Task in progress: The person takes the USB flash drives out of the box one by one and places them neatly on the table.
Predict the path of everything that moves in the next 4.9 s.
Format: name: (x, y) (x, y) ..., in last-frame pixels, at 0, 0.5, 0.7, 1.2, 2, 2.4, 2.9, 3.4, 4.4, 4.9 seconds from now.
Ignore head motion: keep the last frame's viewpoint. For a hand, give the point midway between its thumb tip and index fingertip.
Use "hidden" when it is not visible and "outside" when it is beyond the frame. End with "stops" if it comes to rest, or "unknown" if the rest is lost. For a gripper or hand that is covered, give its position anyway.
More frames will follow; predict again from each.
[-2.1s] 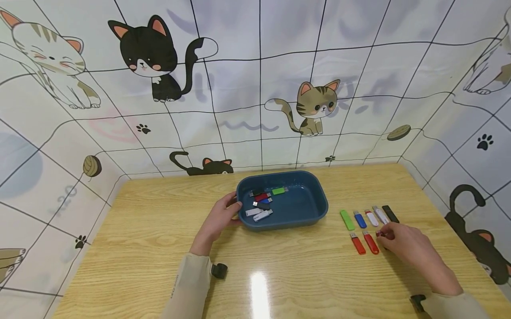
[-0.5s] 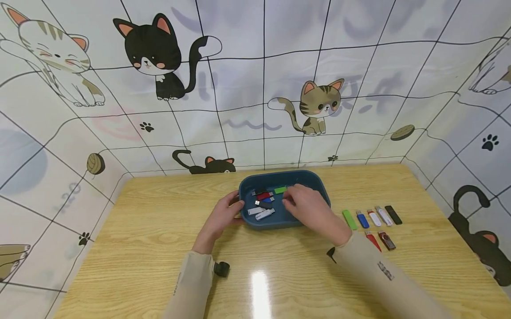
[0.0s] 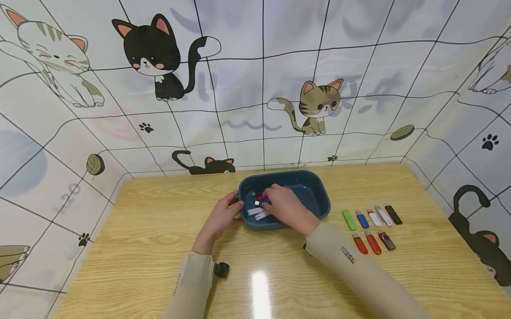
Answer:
black USB flash drive: (260, 204) (261, 204) (261, 204) (264, 200) (293, 199) (315, 202) (345, 205) (365, 206) (399, 227) (398, 235)
right hand: (266, 202) (265, 203) (266, 204) (269, 203) (291, 202) (315, 205) (345, 208) (365, 208) (403, 231) (403, 239)

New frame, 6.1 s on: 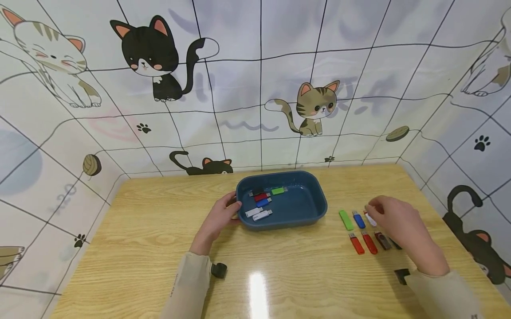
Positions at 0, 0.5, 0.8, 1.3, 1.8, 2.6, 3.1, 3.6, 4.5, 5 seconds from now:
green USB flash drive: (279, 191) (279, 191) (279, 191) (279, 191) (275, 192) hidden hidden (289, 191) (317, 191) (341, 198)
right hand: (371, 210) (312, 196) (294, 194) (282, 193) (278, 193) (288, 195) (289, 198) (295, 196) (318, 193) (341, 199)

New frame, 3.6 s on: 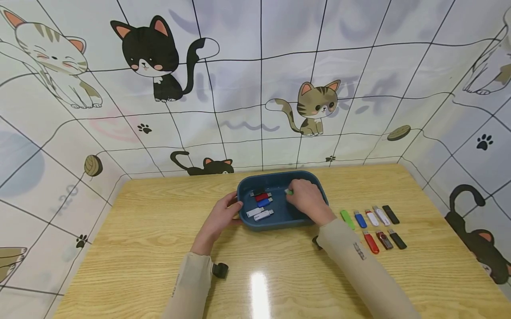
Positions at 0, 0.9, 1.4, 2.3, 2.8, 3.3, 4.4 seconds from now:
green USB flash drive: (290, 191) (318, 191) (342, 198) (388, 211) (403, 223) (407, 232) (409, 238)
right hand: (296, 196) (319, 192) (343, 199) (388, 212) (405, 225) (410, 233) (404, 217)

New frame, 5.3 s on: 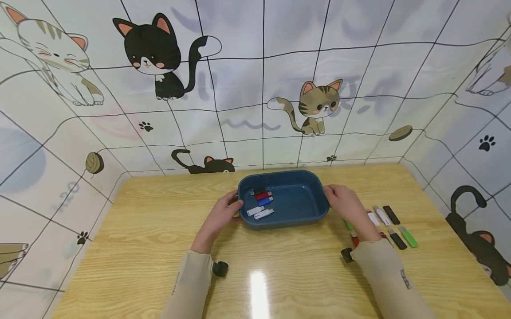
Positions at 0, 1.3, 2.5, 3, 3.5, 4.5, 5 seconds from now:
white USB flash drive: (263, 214) (263, 214) (271, 210) (269, 202) (256, 196) (209, 212) (201, 229)
left hand: (245, 196) (270, 202) (274, 206) (270, 205) (261, 197) (214, 215) (204, 226)

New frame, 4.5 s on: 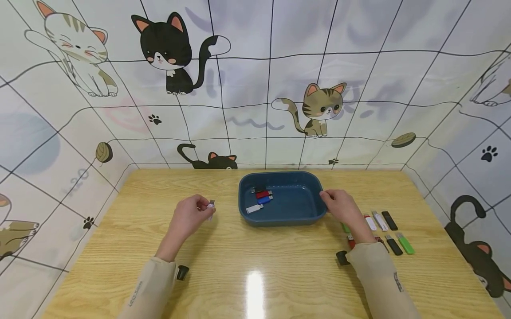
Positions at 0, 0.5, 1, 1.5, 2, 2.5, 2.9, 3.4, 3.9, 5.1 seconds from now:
white USB flash drive: (210, 206) (202, 222) (201, 226) stops
left hand: (215, 209) (204, 219) (204, 224) (205, 222) (235, 200) (265, 201) (268, 205) (266, 203) (266, 202) (265, 199)

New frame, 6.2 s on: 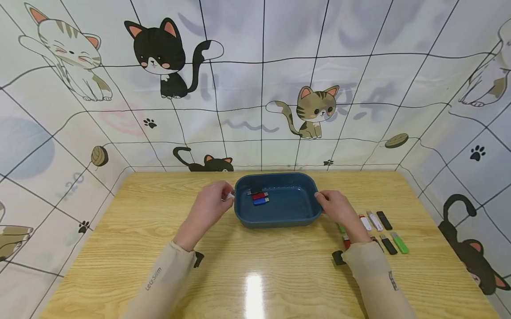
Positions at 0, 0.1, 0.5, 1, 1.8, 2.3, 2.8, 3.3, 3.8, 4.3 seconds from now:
white USB flash drive: (230, 196) (223, 198) (207, 202) (193, 210) (185, 221) (184, 227) stops
left hand: (235, 196) (228, 197) (212, 202) (198, 210) (189, 221) (187, 225) (192, 210) (228, 195) (257, 194) (267, 198)

